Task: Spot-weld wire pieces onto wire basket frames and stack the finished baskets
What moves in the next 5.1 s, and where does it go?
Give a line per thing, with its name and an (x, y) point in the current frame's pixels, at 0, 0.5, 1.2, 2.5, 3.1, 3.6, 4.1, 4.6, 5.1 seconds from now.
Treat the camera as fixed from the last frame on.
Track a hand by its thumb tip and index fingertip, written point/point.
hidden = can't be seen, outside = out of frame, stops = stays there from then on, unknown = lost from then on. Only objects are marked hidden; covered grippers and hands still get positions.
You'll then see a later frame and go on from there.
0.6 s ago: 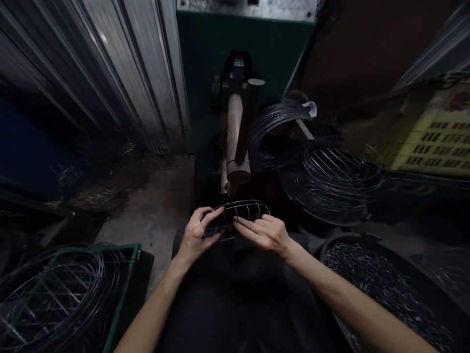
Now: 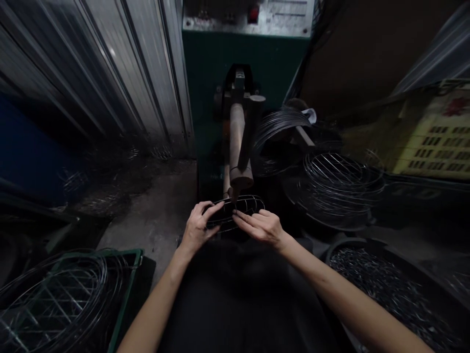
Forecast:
round wire basket frame: (236, 212) (231, 210) (250, 251) (238, 221) (235, 214) (233, 213) (240, 223) stops
left hand: (217, 221)/(222, 202) (212, 227)/(200, 203) (230, 260)/(232, 237) (224, 229)/(224, 210) (221, 221)/(221, 203) (217, 224)/(205, 201) (223, 230)/(222, 211) (225, 230)/(230, 211) (222, 232)/(224, 211)
right hand: (243, 221)/(233, 219) (328, 262)/(323, 251) (360, 310)/(355, 302) (244, 229)/(235, 227) (242, 223)/(233, 221) (316, 258)/(313, 248) unknown

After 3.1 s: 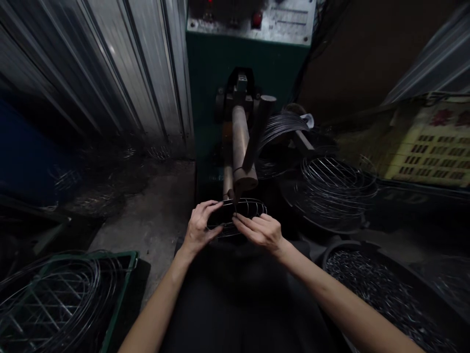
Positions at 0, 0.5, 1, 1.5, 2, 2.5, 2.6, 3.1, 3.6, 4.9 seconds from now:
round wire basket frame: (236, 216) (233, 215) (241, 225) (242, 226) (239, 227) (240, 226) (239, 225) (238, 214) (233, 214) (242, 234)
left hand: (221, 223)/(222, 205) (217, 225)/(206, 203) (223, 232)/(223, 212) (226, 232)/(232, 213) (223, 234)/(225, 213) (223, 233)/(226, 214) (223, 232)/(226, 213) (222, 222)/(225, 204) (211, 226)/(201, 201) (221, 239)/(228, 218)
right hand: (243, 225)/(234, 222) (315, 261)/(312, 251) unknown

